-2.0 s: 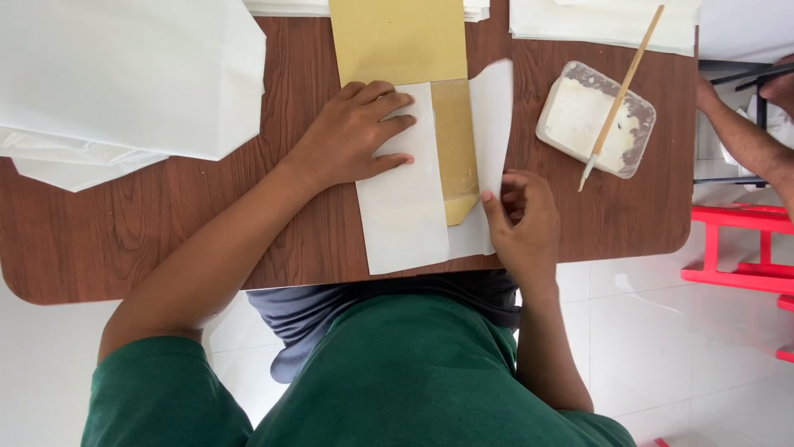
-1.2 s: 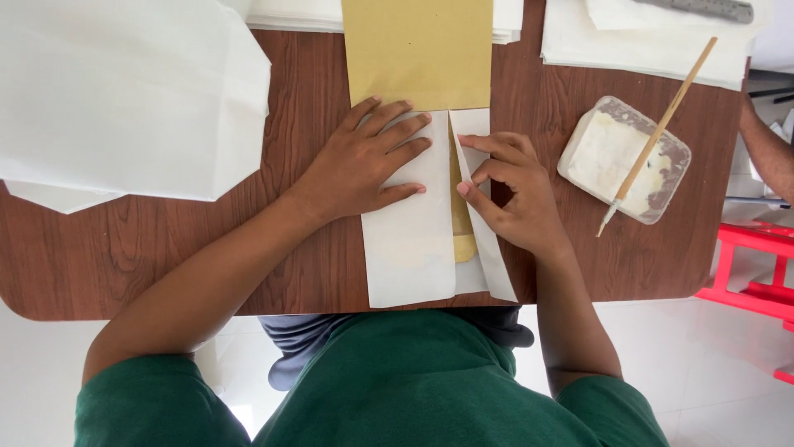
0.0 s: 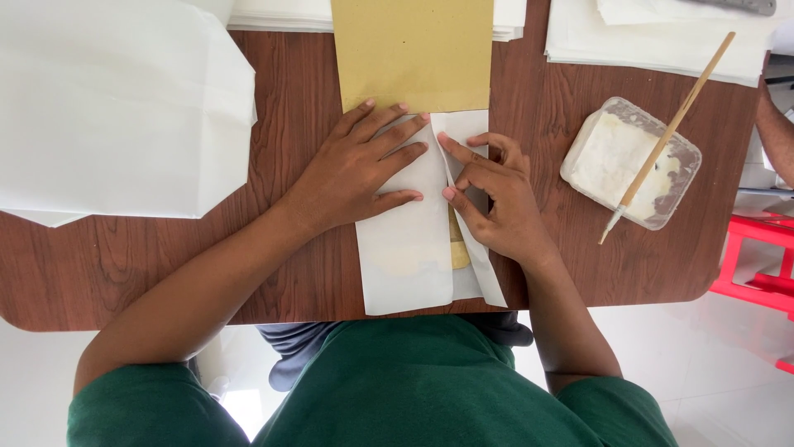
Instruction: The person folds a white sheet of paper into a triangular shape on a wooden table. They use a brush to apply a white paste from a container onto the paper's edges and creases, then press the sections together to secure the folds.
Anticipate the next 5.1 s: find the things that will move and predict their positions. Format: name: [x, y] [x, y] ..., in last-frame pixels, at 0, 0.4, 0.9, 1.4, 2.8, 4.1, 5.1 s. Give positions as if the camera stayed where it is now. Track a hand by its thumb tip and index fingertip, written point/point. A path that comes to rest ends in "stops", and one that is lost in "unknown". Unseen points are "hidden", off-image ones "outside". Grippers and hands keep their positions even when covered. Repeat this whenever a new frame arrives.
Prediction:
left hand: [421, 194]/[425, 149] [423, 193]/[442, 140] [421, 194]/[444, 142] [421, 195]/[438, 138] [428, 237]/[439, 134] [425, 243]/[423, 130] [426, 323]/[460, 218]
right hand: [444, 185]/[458, 201] [443, 187]/[458, 203] [441, 190]/[453, 202] [448, 172]/[442, 142] [446, 303]/[449, 306] [422, 219]/[435, 143] [501, 273]/[493, 246]

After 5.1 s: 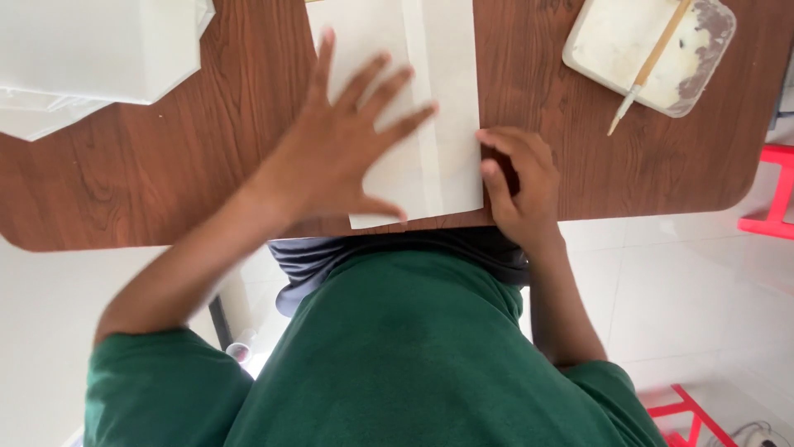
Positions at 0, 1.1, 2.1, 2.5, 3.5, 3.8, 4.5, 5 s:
white paper sheet: [403, 109] [389, 114] [396, 116] [395, 111] [389, 91] [385, 89] stops
left hand: [410, 226]/[441, 104] [353, 185]/[380, 154] [390, 153]/[392, 145] [396, 117]/[395, 125] [395, 124]/[388, 125] [392, 111]/[380, 120] [396, 98]/[407, 100] [379, 94]/[376, 101]
right hand: [487, 162]/[480, 137] [477, 163]/[468, 151] [456, 150]/[462, 150] [410, 140]/[419, 128] [409, 122]/[427, 131] [411, 113]/[429, 127] [411, 110]/[426, 123] [412, 102]/[424, 120]

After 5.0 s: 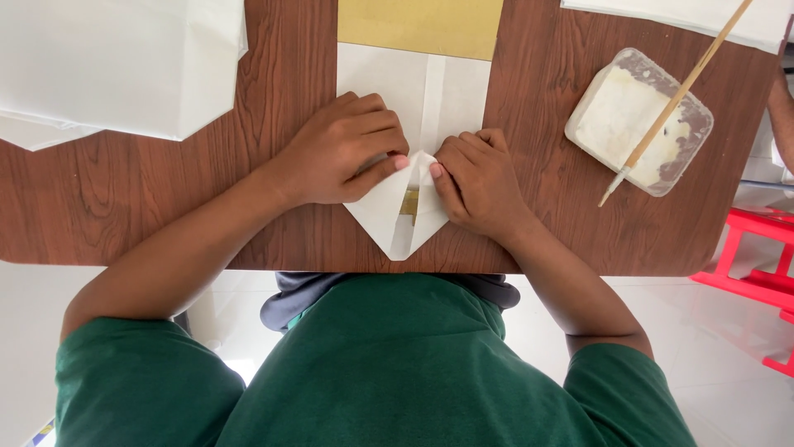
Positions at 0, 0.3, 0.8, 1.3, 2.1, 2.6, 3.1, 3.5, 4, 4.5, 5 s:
left hand: [406, 154]/[401, 159] [413, 166]/[405, 164] [415, 143]/[402, 146] [407, 133]/[396, 133] [406, 147]/[405, 134] [403, 148]/[416, 127] [407, 146]/[385, 143] [393, 165]/[372, 152] [379, 164]/[370, 158] [379, 163]/[370, 161] [378, 163]/[375, 163]
right hand: [433, 161]/[440, 175] [432, 158]/[436, 168] [431, 147]/[435, 157] [428, 140]/[431, 141] [433, 139]/[424, 134] [445, 154]/[440, 145] [443, 144]/[464, 154] [442, 161]/[454, 158] [453, 165]/[450, 158] [447, 159]/[451, 157] [442, 157]/[446, 157]

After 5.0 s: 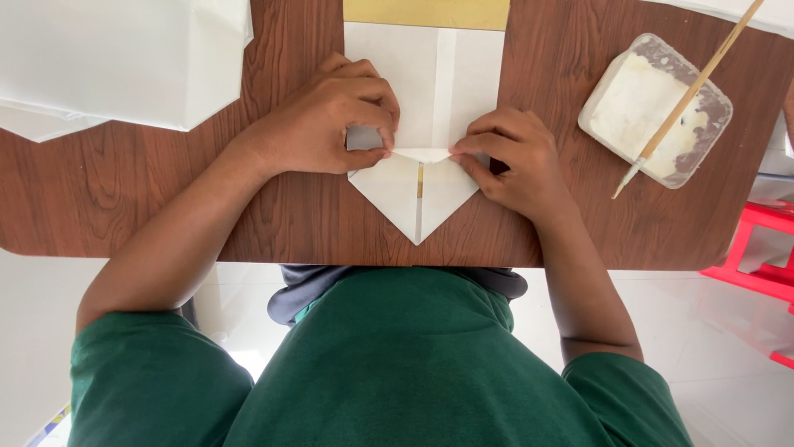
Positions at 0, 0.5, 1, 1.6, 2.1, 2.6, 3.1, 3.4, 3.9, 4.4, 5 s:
left hand: [387, 156]/[385, 156] [383, 162]/[384, 155] [380, 167]/[381, 159] [400, 164]/[398, 152] [403, 161]/[403, 158] [405, 166]/[392, 161] [404, 176]/[389, 165] [401, 163]/[388, 166] [409, 166]/[398, 166] [404, 170]/[396, 164] [402, 184]/[396, 159]
right hand: [453, 149]/[457, 150] [456, 158]/[442, 170] [436, 156]/[442, 159] [422, 160]/[435, 158] [445, 166]/[435, 156] [424, 154]/[441, 163] [429, 163]/[435, 159] [428, 164]/[434, 162] [436, 165]/[429, 155] [437, 176]/[432, 157] [437, 178]/[434, 148]

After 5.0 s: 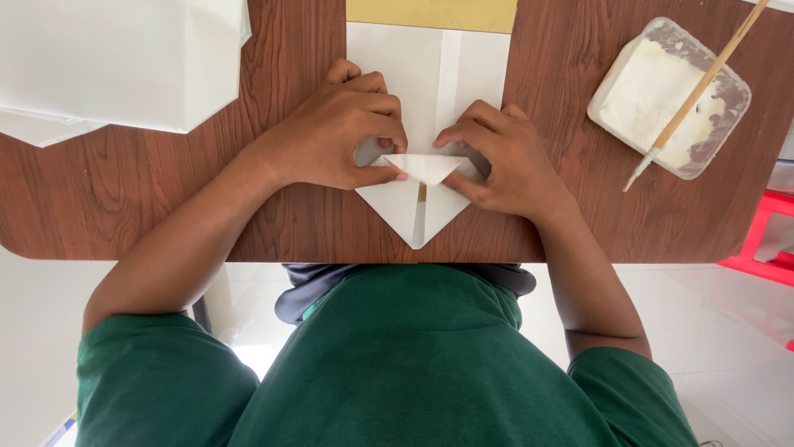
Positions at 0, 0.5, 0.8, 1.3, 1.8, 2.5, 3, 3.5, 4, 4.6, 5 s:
white paper sheet: [423, 128] [424, 129] [424, 128] [426, 124] [427, 148] [419, 149] [419, 151] [420, 145] [418, 144] [420, 139] [419, 129]
left hand: [405, 181]/[398, 156] [402, 127]/[429, 122] [403, 143]/[421, 123] [397, 152]/[399, 167] [386, 217]/[396, 220] [397, 233]/[392, 235] [397, 232]/[397, 230] [389, 222]/[382, 222] [375, 218]/[371, 227] [403, 203]/[396, 206] [405, 196]/[398, 203]
right hand: [442, 174]/[437, 143] [445, 137]/[454, 135] [416, 241]/[428, 226] [415, 234]/[419, 243] [414, 261]/[422, 248] [433, 222]/[436, 226] [433, 230]/[441, 235] [438, 216]/[449, 215] [431, 203]/[447, 202] [432, 200]/[442, 206] [428, 192]/[439, 197]

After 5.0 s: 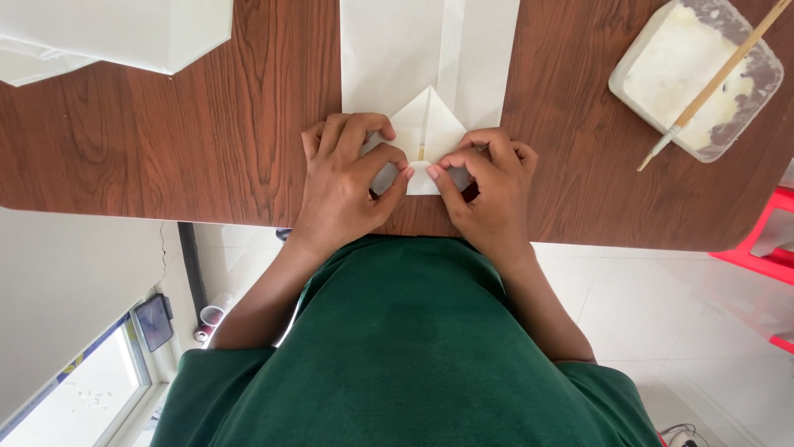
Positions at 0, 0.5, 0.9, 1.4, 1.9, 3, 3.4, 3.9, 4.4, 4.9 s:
white paper sheet: [424, 93] [425, 96] [419, 99] [420, 101] [417, 118] [418, 101] [421, 105] [415, 99] stops
clear plastic paste container: [696, 77] [696, 77] [696, 77] [696, 77] [696, 77] [696, 77] [696, 77] [639, 92] [617, 103] [618, 104]
wooden-handled brush: [742, 51] [742, 51] [742, 51] [742, 51] [742, 51] [742, 51] [742, 51] [700, 51] outside outside
left hand: [406, 164]/[398, 172] [402, 155]/[409, 165] [402, 171]/[405, 171] [376, 157]/[418, 150] [421, 223]/[410, 151] [425, 210]/[427, 108] [507, 157]/[512, 77] [589, 160]/[712, 12] [555, 150]/[656, 13] [555, 149]/[658, 12]
right hand: [430, 162]/[442, 168] [429, 154]/[459, 163] [428, 159]/[453, 155] [465, 166]/[453, 159] [413, 225]/[444, 160] [416, 235]/[449, 124] outside/[757, 152] [708, 24]/[721, 76] outside/[785, 19] outside

